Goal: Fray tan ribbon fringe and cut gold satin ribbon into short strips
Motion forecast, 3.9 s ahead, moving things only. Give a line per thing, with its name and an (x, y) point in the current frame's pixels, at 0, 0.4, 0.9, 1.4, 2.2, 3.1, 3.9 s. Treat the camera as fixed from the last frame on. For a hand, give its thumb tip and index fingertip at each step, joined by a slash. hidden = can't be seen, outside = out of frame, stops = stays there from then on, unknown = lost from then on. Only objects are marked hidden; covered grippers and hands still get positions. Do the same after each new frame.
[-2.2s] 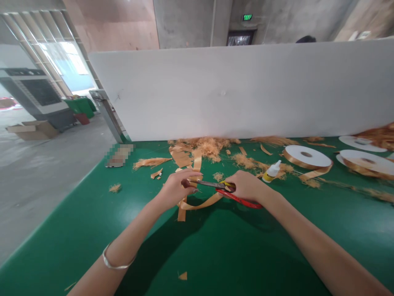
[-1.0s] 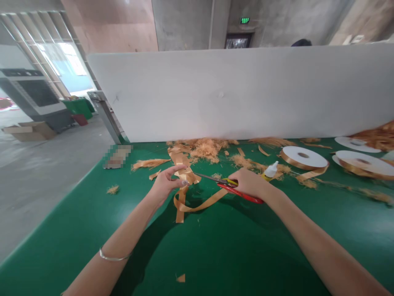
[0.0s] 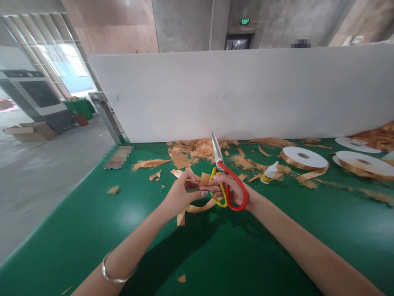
scissors with red and yellow handles: (222, 170) (228, 165) (231, 163) (229, 169) (226, 184) (226, 188) (226, 188)
left hand: (206, 193)/(195, 186) (206, 192)/(205, 191) (197, 185)/(198, 181) (191, 182)/(191, 171) (192, 186)/(196, 176) (195, 190)/(202, 181) (196, 190)/(201, 182)
right hand: (209, 178)/(202, 174) (217, 170)/(218, 179) (221, 175)/(232, 170) (224, 178)/(232, 175) (228, 186)/(233, 189) (232, 190)/(238, 190) (231, 190)/(239, 191)

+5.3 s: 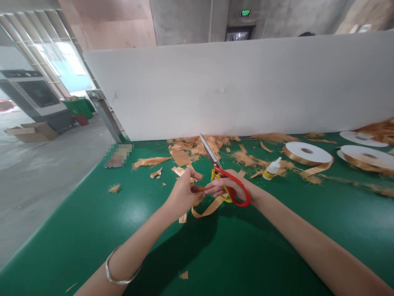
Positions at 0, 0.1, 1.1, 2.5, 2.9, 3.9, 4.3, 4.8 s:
scissors with red and yellow handles: (223, 170) (222, 168) (237, 153) (229, 184) (229, 186) (228, 186) (228, 181) (232, 162)
gold satin ribbon length: (199, 215) (200, 215) (199, 210) (190, 217) (190, 218) (190, 218) (191, 219) (195, 227)
left hand: (204, 194)/(199, 181) (205, 194)/(199, 181) (206, 189)/(208, 185) (196, 185)/(201, 173) (200, 188)/(205, 177) (200, 189)/(205, 177) (196, 184)/(195, 169) (203, 191)/(197, 176)

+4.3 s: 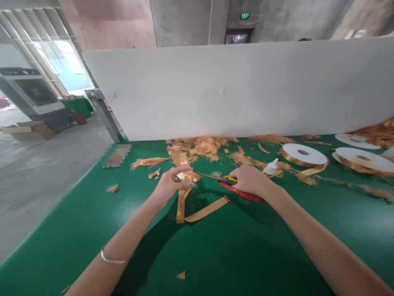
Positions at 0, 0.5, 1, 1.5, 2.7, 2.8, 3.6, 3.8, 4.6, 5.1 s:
scissors with red and yellow handles: (226, 182) (229, 163) (239, 155) (252, 145) (238, 152) (236, 152) (248, 144) (246, 144) (226, 173) (224, 184)
gold satin ribbon length: (188, 219) (193, 227) (196, 222) (198, 203) (202, 211) (201, 211) (193, 208) (194, 207) (176, 208) (177, 212)
left hand: (194, 184)/(193, 170) (200, 191)/(195, 177) (202, 189)/(200, 174) (210, 195)/(200, 178) (207, 186)/(203, 183) (205, 184)/(196, 185) (212, 189)/(215, 186) (207, 189)/(213, 187) (180, 174)/(186, 167) (188, 180)/(194, 174)
right hand: (231, 183)/(241, 185) (221, 172)/(233, 176) unknown

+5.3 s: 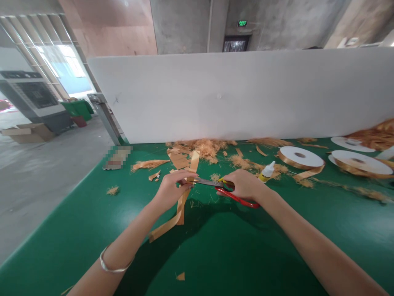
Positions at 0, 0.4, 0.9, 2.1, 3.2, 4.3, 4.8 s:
scissors with red and yellow handles: (223, 187) (223, 188) (223, 188) (226, 180) (223, 165) (228, 162) (223, 178)
gold satin ribbon length: (179, 213) (180, 214) (180, 213) (173, 220) (193, 211) (185, 191) (180, 186)
left hand: (190, 184)/(198, 178) (193, 187)/(202, 180) (194, 187)/(201, 180) (191, 188)/(187, 177) (206, 197)/(199, 182) (190, 184)/(194, 177) (185, 177)/(187, 170)
right hand: (218, 192)/(232, 192) (217, 193)/(233, 192) (218, 192)/(235, 192) (228, 184)/(238, 186) (215, 173)/(215, 176) (220, 174)/(231, 167) (218, 184)/(229, 183)

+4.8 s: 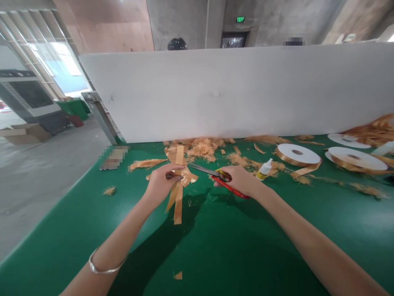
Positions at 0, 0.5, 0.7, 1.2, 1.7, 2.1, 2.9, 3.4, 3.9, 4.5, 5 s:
scissors with red and yellow handles: (220, 177) (218, 186) (217, 188) (216, 189) (216, 189) (220, 185) (215, 172) (218, 169) (229, 160) (221, 170) (222, 180)
gold satin ribbon length: (177, 186) (179, 186) (182, 187) (185, 188) (185, 190) (175, 202) (188, 203) (197, 207) (194, 190) (184, 178) (185, 182)
left hand: (182, 176)/(184, 169) (183, 181)/(188, 173) (187, 185)/(193, 177) (189, 188)/(196, 180) (191, 188)/(196, 180) (187, 184)/(187, 172) (196, 183)/(195, 177) (199, 189)/(195, 176) (196, 188)/(199, 185) (189, 181)/(188, 169) (190, 185)/(191, 179)
right hand: (214, 183)/(226, 181) (211, 194)/(228, 191) (211, 197)/(226, 193) (212, 198)/(228, 196) (216, 191)/(230, 195) (217, 190)/(234, 188) (204, 174)/(198, 172) (208, 169)/(202, 166) (220, 161)/(221, 173) (215, 175)/(226, 172) (222, 186)/(227, 185)

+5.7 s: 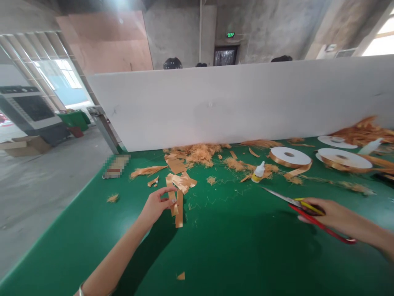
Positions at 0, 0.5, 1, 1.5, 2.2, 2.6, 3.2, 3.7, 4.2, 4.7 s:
scissors with red and yellow handles: (302, 208) (215, 193) (219, 190) (218, 197) (217, 198) (219, 197) (220, 197) (218, 193) (219, 192) (219, 195)
gold satin ribbon length: (172, 198) (178, 201) (182, 206) (188, 205) (188, 207) (188, 207) (185, 209) (189, 192) (189, 187) (187, 196)
left hand: (179, 199)/(177, 189) (182, 200)/(183, 191) (188, 197)/(191, 193) (192, 199)/(195, 197) (193, 199)/(197, 196) (194, 200)/(197, 198) (193, 199)/(194, 197) (191, 198)/(192, 196) (189, 198)/(190, 192) (191, 200)/(193, 193)
right hand: (295, 213)/(291, 207) (217, 198)/(223, 194) (215, 196)/(227, 193) (212, 205)/(225, 202) (212, 206)/(227, 205) (214, 205)/(228, 204) (217, 201)/(231, 203) (213, 201)/(225, 198) (215, 202)/(229, 197) (213, 205)/(227, 199)

